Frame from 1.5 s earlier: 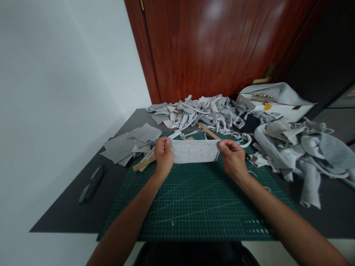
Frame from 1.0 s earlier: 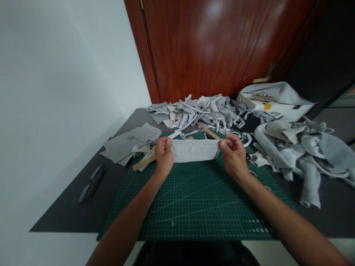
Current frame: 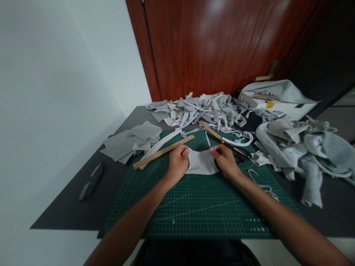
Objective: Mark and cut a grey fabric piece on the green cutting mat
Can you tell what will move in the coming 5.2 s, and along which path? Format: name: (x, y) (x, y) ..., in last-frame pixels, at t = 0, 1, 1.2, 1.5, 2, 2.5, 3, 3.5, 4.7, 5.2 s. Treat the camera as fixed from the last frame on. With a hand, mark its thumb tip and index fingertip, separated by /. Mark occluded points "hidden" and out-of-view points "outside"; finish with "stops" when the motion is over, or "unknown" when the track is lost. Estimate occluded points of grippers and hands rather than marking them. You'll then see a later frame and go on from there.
grey fabric piece: (201, 163) (201, 166) (201, 167) (201, 167) (201, 166) (201, 165) (200, 164) (200, 164) (197, 156) (196, 156)
left hand: (187, 150)/(189, 152) (202, 153)/(202, 155) (203, 154)/(202, 154) (204, 155)/(202, 155) (202, 155)/(202, 156) (203, 156)/(203, 156) (203, 156)/(203, 157) (202, 156)/(204, 157) (192, 149)/(195, 151) (191, 149)/(194, 151)
right hand: (210, 147)/(212, 151) (200, 158)/(202, 158) (201, 158)/(202, 157) (202, 157)/(202, 156) (203, 157)/(202, 157) (200, 157)/(202, 155) (203, 157)/(203, 156) (203, 157)/(203, 156) (213, 157)/(209, 153) (213, 156)/(203, 155)

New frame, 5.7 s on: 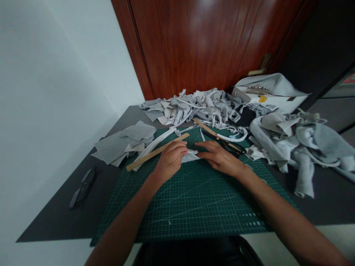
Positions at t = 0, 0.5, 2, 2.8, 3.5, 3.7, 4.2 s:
grey fabric piece: (189, 156) (189, 159) (196, 159) (189, 148) (187, 148) (191, 155) (202, 179)
left hand: (186, 151)/(190, 153) (185, 151)/(188, 153) (186, 150)/(185, 150) (177, 141)/(176, 147) (175, 139)/(174, 144) (186, 145)/(181, 147) (201, 161)/(195, 162)
right hand: (206, 157)/(195, 158) (201, 164)/(195, 168) (199, 149)/(200, 150) (195, 154)/(197, 143) (198, 153)/(194, 150) (203, 149)/(199, 146) (192, 165)/(197, 167)

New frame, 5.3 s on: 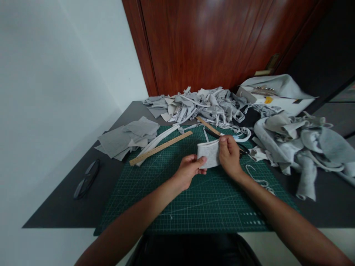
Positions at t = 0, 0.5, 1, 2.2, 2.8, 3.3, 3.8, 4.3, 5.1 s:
grey fabric piece: (209, 154) (206, 157) (212, 164) (207, 169) (206, 170) (205, 170) (206, 173) (204, 171) (203, 168)
left hand: (211, 159)/(208, 160) (203, 152)/(197, 153) (214, 167)/(206, 160) (204, 163)/(201, 165) (203, 162)/(200, 159) (200, 160)/(203, 159) (213, 167)/(202, 168) (203, 159)/(203, 159) (196, 156)/(202, 155)
right hand: (222, 138)/(220, 146) (220, 142)/(217, 148) (210, 143)/(212, 150) (203, 153)/(203, 157) (203, 151)/(203, 156) (203, 152)/(202, 156) (202, 153)/(202, 156) (204, 152)/(204, 155) (195, 158)/(200, 152)

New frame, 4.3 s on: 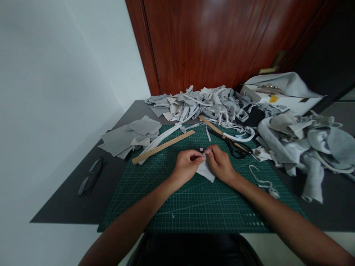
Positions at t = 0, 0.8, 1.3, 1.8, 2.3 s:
left hand: (205, 159)/(204, 159) (198, 155)/(203, 155) (202, 156)/(205, 157) (202, 157)/(200, 150) (203, 160)/(200, 153)
right hand: (206, 151)/(205, 154) (196, 157)/(202, 151) (202, 150)/(206, 155) (202, 152)/(203, 155) (203, 157)/(198, 156)

